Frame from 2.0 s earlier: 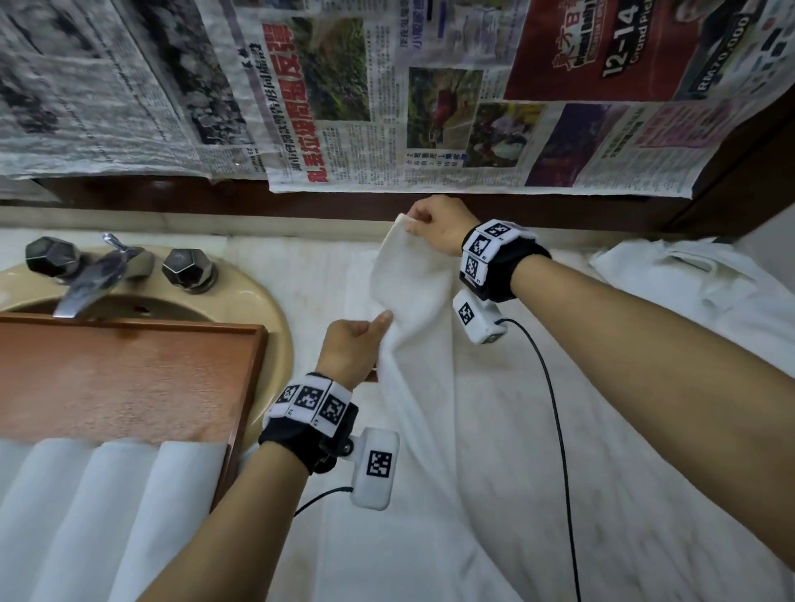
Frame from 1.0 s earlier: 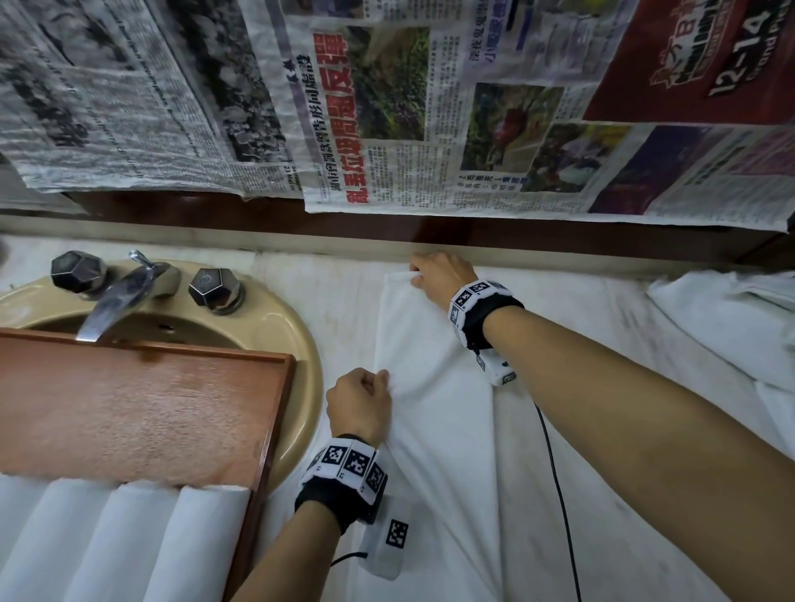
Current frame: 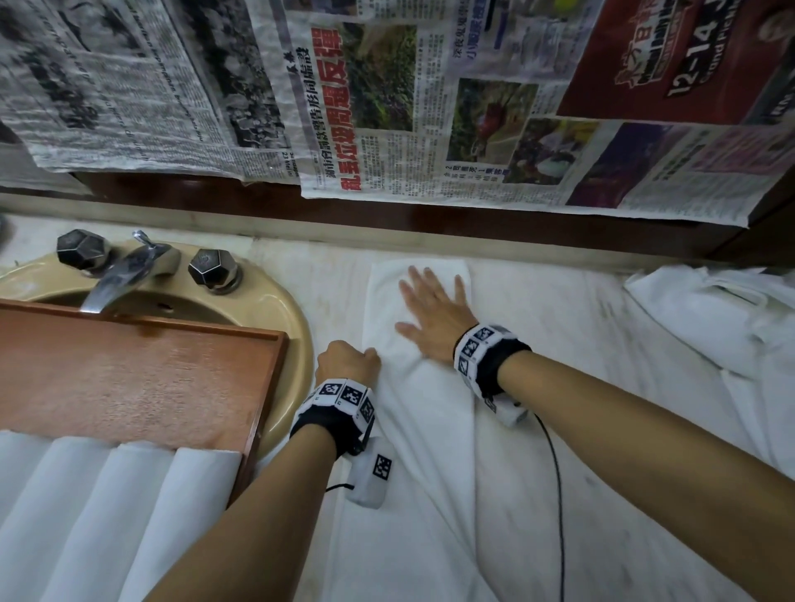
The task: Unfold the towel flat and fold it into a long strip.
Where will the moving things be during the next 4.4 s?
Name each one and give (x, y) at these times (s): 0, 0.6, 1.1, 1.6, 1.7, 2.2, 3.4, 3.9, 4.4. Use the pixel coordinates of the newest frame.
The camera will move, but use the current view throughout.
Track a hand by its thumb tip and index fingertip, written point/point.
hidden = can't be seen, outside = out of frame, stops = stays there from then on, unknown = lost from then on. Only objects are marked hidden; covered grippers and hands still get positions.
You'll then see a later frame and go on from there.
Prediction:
white towel strip: (416, 441) (421, 477) (418, 482) (414, 504) (413, 508) (414, 514) (414, 524) (410, 540) (411, 542)
left hand: (368, 351)/(364, 371) (393, 401)/(382, 410) (436, 562)/(406, 569) outside outside outside outside outside outside
right hand: (400, 322)/(401, 284) (459, 480)/(453, 454) (462, 543)/(462, 467) (458, 574)/(458, 502) (462, 581)/(460, 502) (473, 573)/(464, 504) outside/(486, 588) outside outside

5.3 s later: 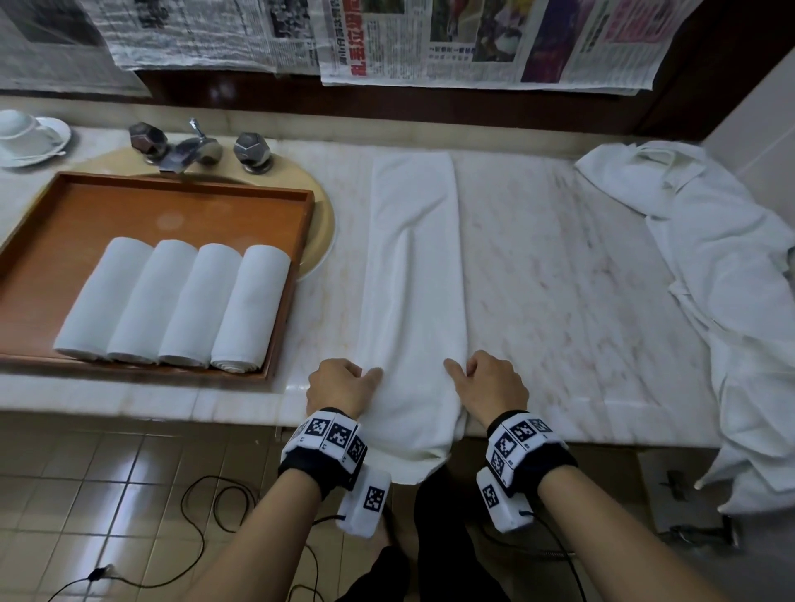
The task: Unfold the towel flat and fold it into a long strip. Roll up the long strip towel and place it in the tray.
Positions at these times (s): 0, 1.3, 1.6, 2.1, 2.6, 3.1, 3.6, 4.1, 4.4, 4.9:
white towel strip: (414, 295) (418, 285) (419, 282) (421, 274) (427, 266) (424, 263) (425, 267) (421, 264) (422, 270) (420, 280)
left hand: (378, 367)/(371, 379) (386, 258)/(379, 271) (378, 237)/(375, 246) (383, 212)/(379, 223) (410, 201)/(390, 185) (394, 172)/(376, 161) (409, 205)/(405, 182) (387, 229)/(375, 207) (391, 276)/(380, 251) (367, 317)/(352, 289)
right hand: (449, 359)/(468, 376) (450, 263)/(459, 259) (460, 237)/(461, 233) (455, 214)/(462, 211) (438, 214)/(448, 188) (437, 215)/(451, 188) (445, 204)/(452, 181) (467, 232)/(479, 210) (465, 284)/(478, 257) (469, 330)/(488, 298)

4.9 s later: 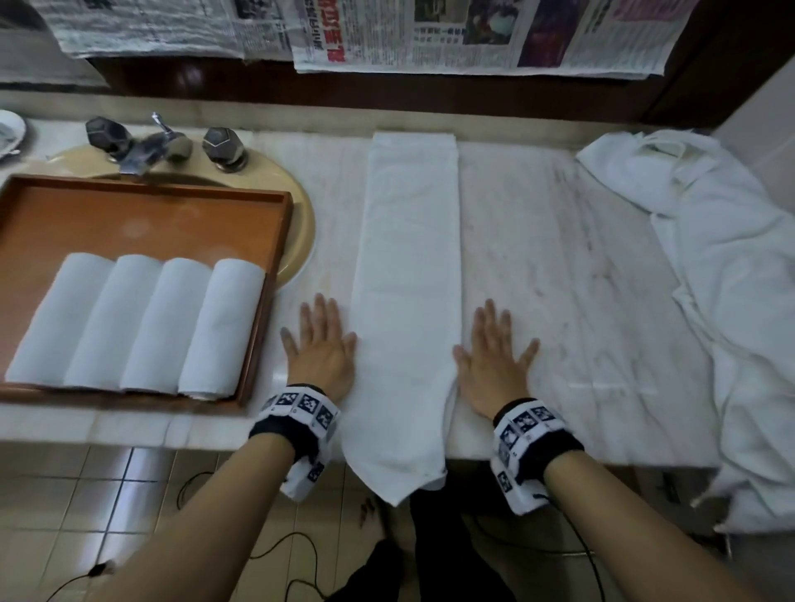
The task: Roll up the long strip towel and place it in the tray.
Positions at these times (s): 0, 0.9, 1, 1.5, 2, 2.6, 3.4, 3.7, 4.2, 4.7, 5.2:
left hand: (350, 334)/(334, 302) (350, 364)/(346, 352) (350, 365)/(346, 352) (344, 363)/(342, 367) (344, 353)/(342, 359) (344, 315)/(334, 312) (372, 205)/(339, 198) (368, 199)/(344, 188) (390, 219)/(388, 191) (368, 313)/(354, 284) (395, 359)/(397, 321)
right hand: (458, 347)/(480, 311) (365, 318)/(358, 324) (363, 316)/(358, 322) (362, 293)/(353, 307) (363, 281)/(355, 294) (392, 270)/(379, 246) (421, 267)/(440, 224) (421, 266)/(440, 223) (434, 225)/(441, 199) (451, 316)/(467, 281) (430, 369)/(435, 330)

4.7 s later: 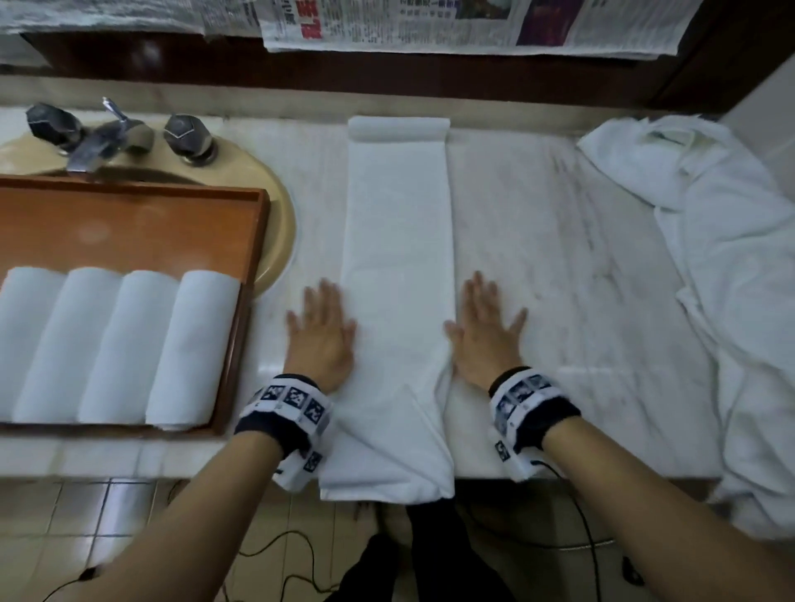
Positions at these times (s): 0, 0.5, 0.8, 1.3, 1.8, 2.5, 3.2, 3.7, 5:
white towel strip: (397, 285) (394, 303) (397, 292) (397, 265) (398, 274) (394, 286) (393, 295) (396, 303) (396, 293)
left hand: (356, 323)/(340, 290) (385, 375)/(387, 333) (399, 366)/(405, 327) (397, 307)/(403, 273) (360, 334)/(363, 330) (328, 382)/(345, 383) (330, 411)/(318, 388) (380, 349)/(365, 336) (367, 267)/(336, 255)
right hand: (444, 325)/(461, 286) (424, 385)/(428, 341) (433, 370)/(444, 326) (442, 379)/(452, 376) (443, 377)/(456, 382) (425, 437)/(415, 432) (432, 407)/(411, 395) (438, 370)/(425, 335) (442, 291)/(434, 260)

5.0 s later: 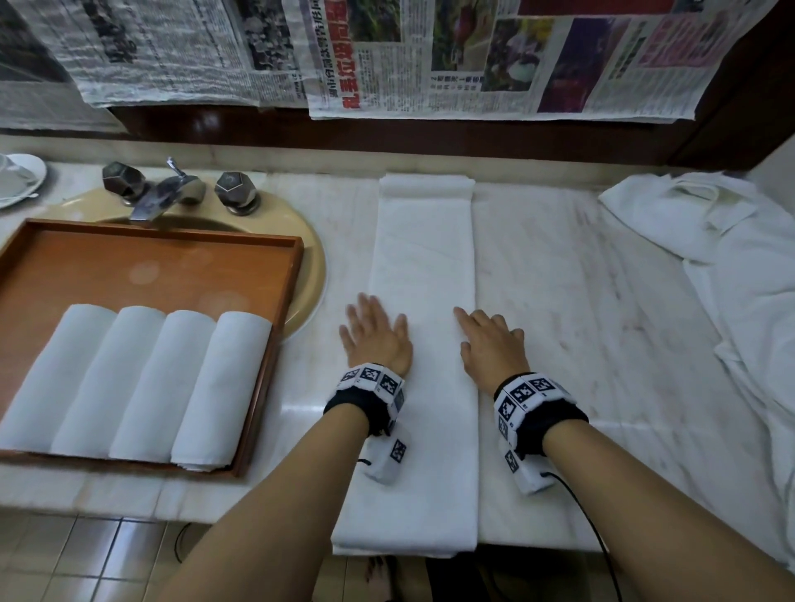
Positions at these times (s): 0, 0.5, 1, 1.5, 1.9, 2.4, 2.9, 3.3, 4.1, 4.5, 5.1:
white towel strip: (420, 338) (424, 333) (424, 325) (426, 329) (426, 329) (427, 339) (424, 341) (423, 346) (425, 358) stops
left hand: (392, 312)/(363, 299) (427, 277)/(406, 257) (396, 248)/(375, 235) (401, 246)/(396, 216) (378, 330)/(361, 300) (414, 439)/(416, 392) (406, 419)/(401, 372) (387, 453)/(378, 403) (402, 504)/(392, 493) (373, 516)/(376, 503) (364, 493)/(364, 490)
right hand: (467, 338)/(458, 306) (452, 322)/(459, 282) (447, 312)/(460, 271) (445, 266)/(456, 237) (474, 344)/(492, 309) (446, 441)/(462, 391) (437, 440)/(453, 390) (445, 458)/(462, 406) (430, 513)/(434, 496) (463, 520)/(455, 510) (477, 507)/(472, 504)

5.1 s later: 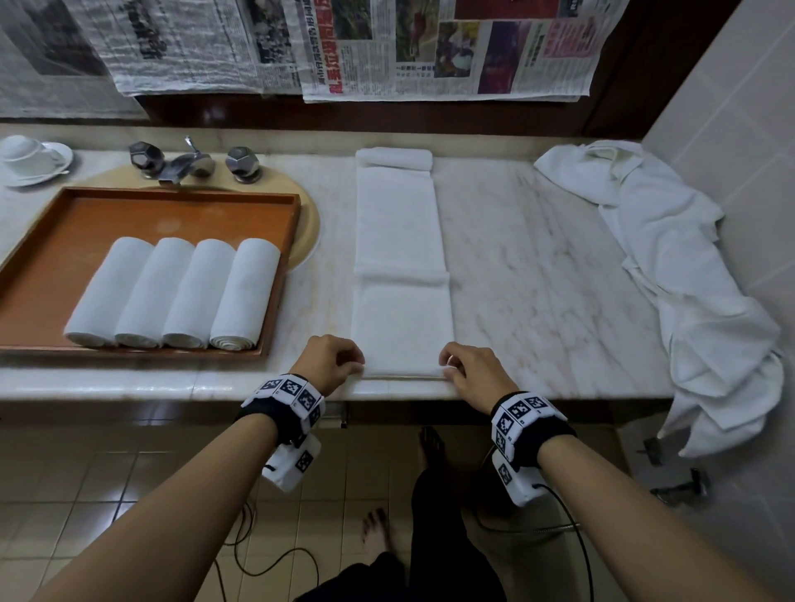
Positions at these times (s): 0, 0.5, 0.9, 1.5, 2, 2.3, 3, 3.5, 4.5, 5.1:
left hand: (361, 367)/(361, 365) (359, 362)/(362, 363) (363, 365)/(370, 368) (370, 364)/(371, 356) (368, 351)/(370, 349) (367, 346)/(374, 351) (375, 352)/(372, 346) (372, 344)/(374, 343) (377, 342)/(385, 337) (396, 353)/(389, 340)
right hand: (447, 370)/(444, 369) (451, 363)/(444, 368) (439, 374)/(440, 376) (442, 363)/(437, 361) (444, 350)/(441, 349) (450, 358)/(440, 360) (437, 349)/(433, 350) (439, 343)/(433, 344) (434, 346)/(429, 344) (428, 360)/(422, 348)

